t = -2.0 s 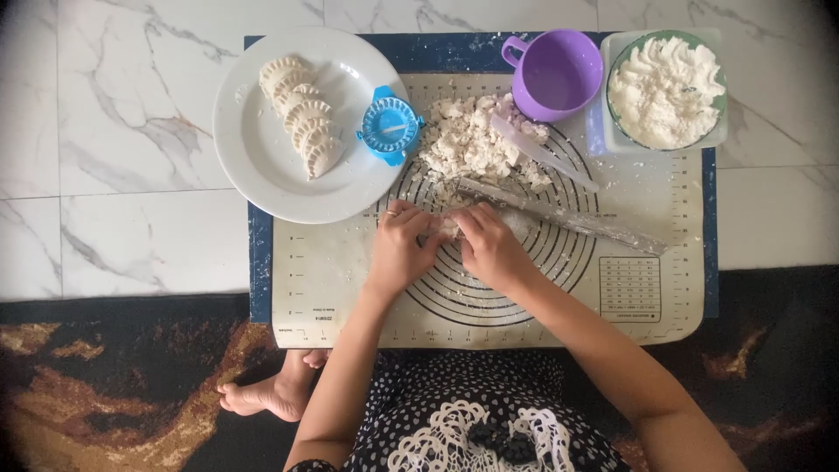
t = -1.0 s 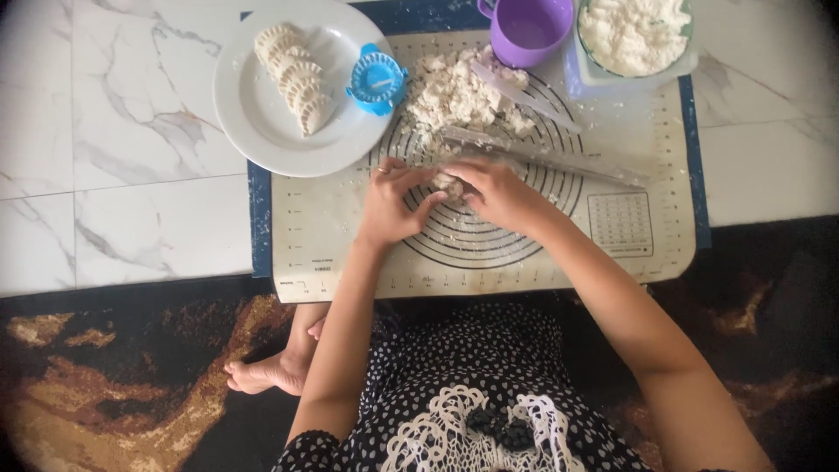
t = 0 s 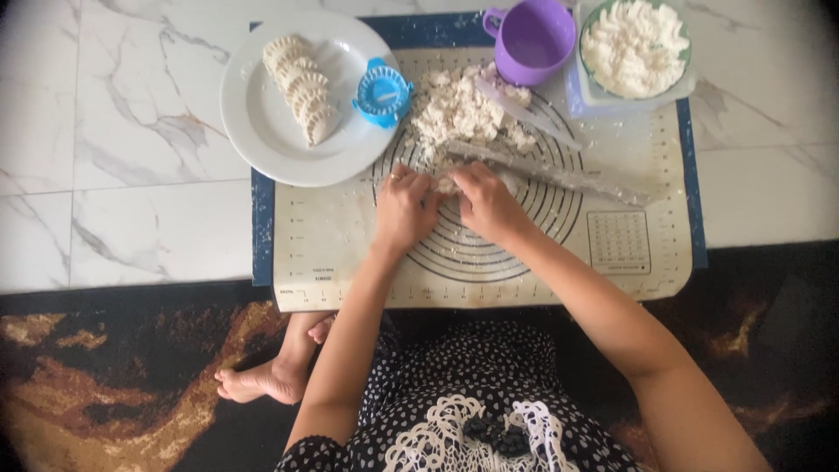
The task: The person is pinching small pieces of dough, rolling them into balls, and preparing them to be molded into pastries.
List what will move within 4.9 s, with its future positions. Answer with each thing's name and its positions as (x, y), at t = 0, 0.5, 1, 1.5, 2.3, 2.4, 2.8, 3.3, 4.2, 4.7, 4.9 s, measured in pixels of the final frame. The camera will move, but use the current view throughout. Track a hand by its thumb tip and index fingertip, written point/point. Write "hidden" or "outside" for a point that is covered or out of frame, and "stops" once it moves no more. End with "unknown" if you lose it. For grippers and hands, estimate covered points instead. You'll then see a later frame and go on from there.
small piece of white dough: (446, 185) (451, 185) (453, 190) (453, 192) (448, 205) (449, 202) (447, 203) (440, 195) (447, 193) (446, 198) (445, 201)
left hand: (442, 190)/(432, 188) (436, 193)/(435, 186) (439, 202)/(439, 189) (438, 200)/(439, 186) (451, 213)/(437, 185) (451, 213)/(442, 189) (444, 204)/(439, 192) (439, 195)/(432, 193) (438, 195)/(434, 189) (454, 213)/(436, 171) (449, 206)/(434, 177)
right hand: (464, 189)/(445, 173) (521, 40)/(521, 34) (528, 63)/(527, 73) outside (472, 216)/(450, 186) (471, 215)/(450, 189) (467, 209)/(448, 191) (463, 196)/(439, 184) (481, 214)/(446, 160) (469, 201)/(438, 175) (467, 205)/(439, 186)

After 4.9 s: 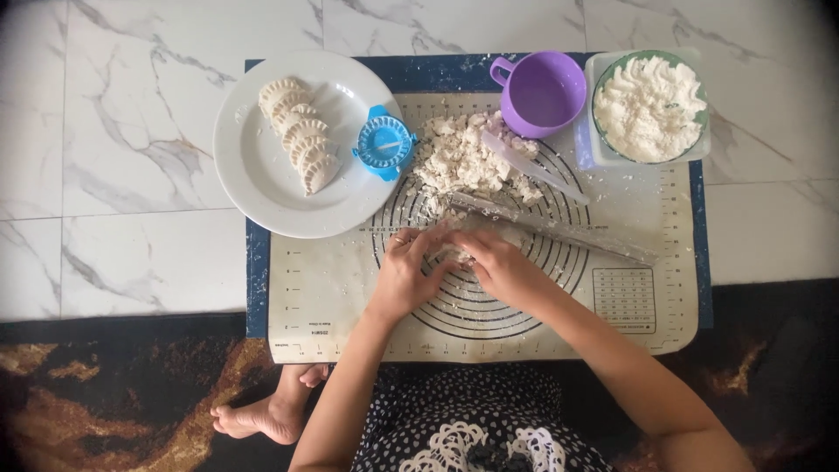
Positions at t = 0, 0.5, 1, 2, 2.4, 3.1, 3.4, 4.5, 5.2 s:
small piece of white dough: (455, 254) (443, 245) (442, 233) (454, 248) (460, 237) (465, 254) (462, 252) (461, 231) (456, 229)
left hand: (459, 261)/(444, 230) (451, 254)/(439, 229) (437, 246)/(436, 226) (453, 250)/(441, 248) (454, 240)/(446, 236) (464, 271)/(454, 237) (461, 263)/(455, 240) (440, 239)/(439, 233) (439, 237)/(438, 230)
right hand: (477, 257)/(448, 238) (468, 245)/(442, 233) (484, 255)/(446, 227) (480, 251)/(452, 238) (477, 246)/(456, 229) (491, 265)/(473, 242) (483, 260)/(464, 238) (501, 252)/(492, 249) (482, 259)/(485, 248)

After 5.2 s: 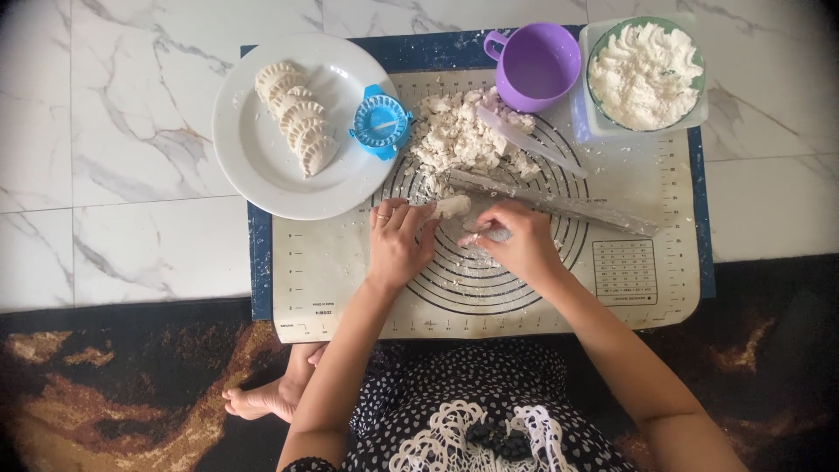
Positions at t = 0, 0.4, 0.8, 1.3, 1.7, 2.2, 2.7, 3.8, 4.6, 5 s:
small piece of white dough: (451, 206) (450, 206) (450, 203) (444, 203) (442, 203) (436, 201) (427, 195) (427, 199) (454, 206) (452, 210)
left hand: (435, 215)/(434, 206) (434, 214)/(433, 206) (430, 213)/(430, 203) (429, 212)/(427, 201) (427, 210)/(426, 200) (422, 209)/(420, 199) (410, 201)/(405, 196) (411, 204)/(406, 202) (449, 222)/(444, 203) (446, 223)/(442, 208)
right hand: (477, 235)/(479, 224) (486, 232)/(471, 228) (491, 231)/(473, 219) (480, 229)/(463, 226) (490, 239)/(475, 235) (491, 196)/(475, 190) (459, 207)/(442, 192) (481, 226)/(468, 221) (469, 224)/(466, 200) (471, 215)/(452, 195)

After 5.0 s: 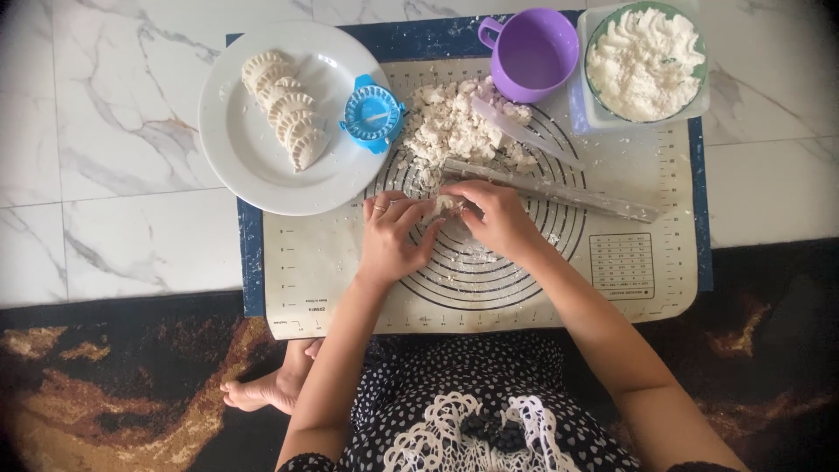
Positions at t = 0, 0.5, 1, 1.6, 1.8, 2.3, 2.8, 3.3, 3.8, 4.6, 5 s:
small piece of white dough: (446, 205) (448, 201) (448, 201) (448, 212) (440, 213) (443, 215) (457, 220) (452, 217) (443, 203) (445, 215) (453, 209)
left hand: (439, 218)/(435, 203) (427, 211)/(432, 203) (440, 217)/(430, 192) (456, 222)/(434, 191) (448, 220)/(432, 185) (438, 211)/(432, 194) (460, 240)/(446, 199) (442, 220)/(443, 215) (420, 212)/(430, 199) (450, 234)/(436, 204) (450, 223)/(439, 204)
right hand: (465, 210)/(446, 190) (466, 204)/(445, 190) (479, 225)/(459, 178) (457, 223)/(442, 199) (450, 217)/(437, 204) (455, 236)/(439, 206) (485, 232)/(458, 197) (475, 217)/(449, 208) (461, 209)/(440, 191) (482, 220)/(467, 199) (493, 206)/(473, 193)

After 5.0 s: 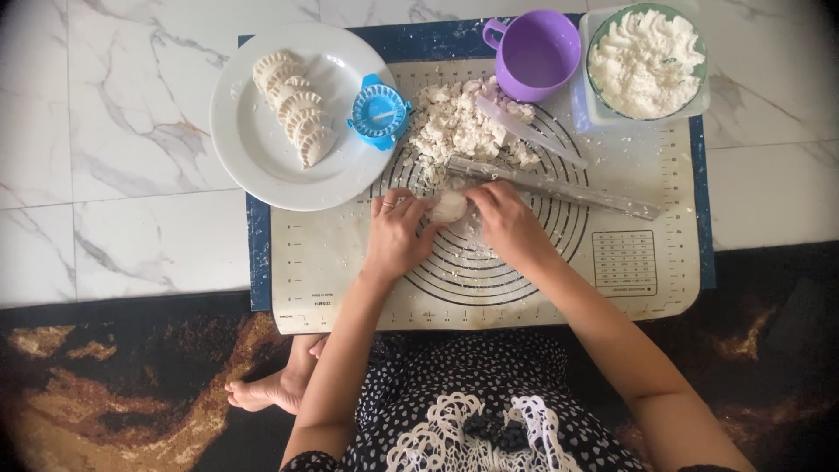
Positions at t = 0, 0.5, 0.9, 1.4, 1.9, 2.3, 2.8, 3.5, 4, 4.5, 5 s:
small piece of white dough: (448, 207) (425, 193) (418, 190) (416, 190) (418, 190) (421, 193) (436, 211) (427, 209) (433, 213) (438, 218) (436, 212)
left hand: (445, 221)/(434, 202) (421, 204)/(410, 192) (413, 202)/(403, 190) (410, 201)/(401, 187) (411, 203)/(401, 189) (413, 206)/(405, 192) (435, 217)/(424, 199) (429, 211)/(419, 210) (441, 231)/(429, 211) (441, 233)/(431, 207) (436, 218)/(429, 207)
right hand: (488, 205)/(468, 191) (470, 225)/(446, 209) (471, 233)/(454, 221) (461, 211)/(443, 191) (459, 209)/(442, 203) (475, 226)/(446, 201) (460, 226)/(440, 199) (450, 209)/(426, 199) (464, 223)/(434, 204) (466, 230)/(441, 207) (457, 223)/(435, 200)

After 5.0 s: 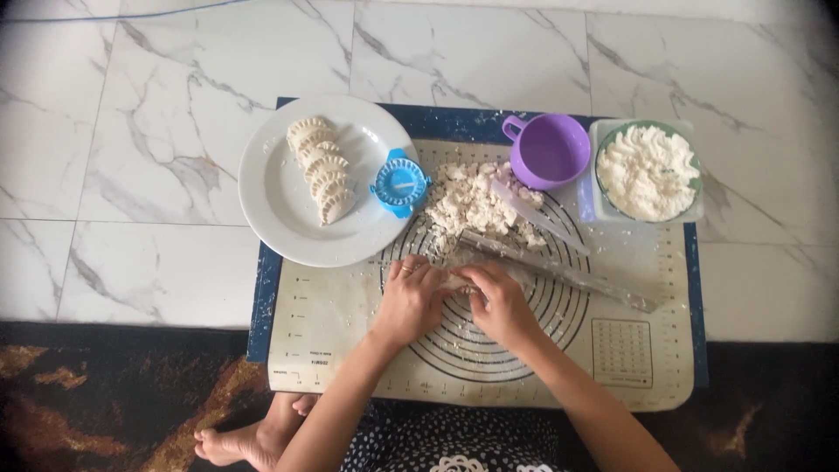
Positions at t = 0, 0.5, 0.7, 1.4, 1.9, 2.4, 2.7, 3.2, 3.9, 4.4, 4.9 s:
small piece of white dough: (454, 281) (455, 276) (455, 278) (458, 288) (453, 288) (454, 282) (455, 293) (460, 300) (464, 292) (466, 285) (475, 279)
left hand: (453, 287)/(447, 275) (448, 281)/(446, 275) (449, 280)/(447, 271) (443, 286)/(452, 272) (444, 297)/(446, 287) (443, 291)/(448, 280) (448, 303)/(450, 286) (450, 312)/(453, 285) (453, 289)/(444, 291) stops
right hand: (472, 294)/(454, 270) (472, 294)/(458, 268) (474, 307)/(457, 266) (476, 305)/(468, 272) (478, 305)/(457, 272) (472, 293)/(460, 266) (481, 322)/(461, 278) (474, 312)/(459, 283) (465, 299)/(458, 281) (492, 309)/(467, 274) (508, 303)/(506, 305)

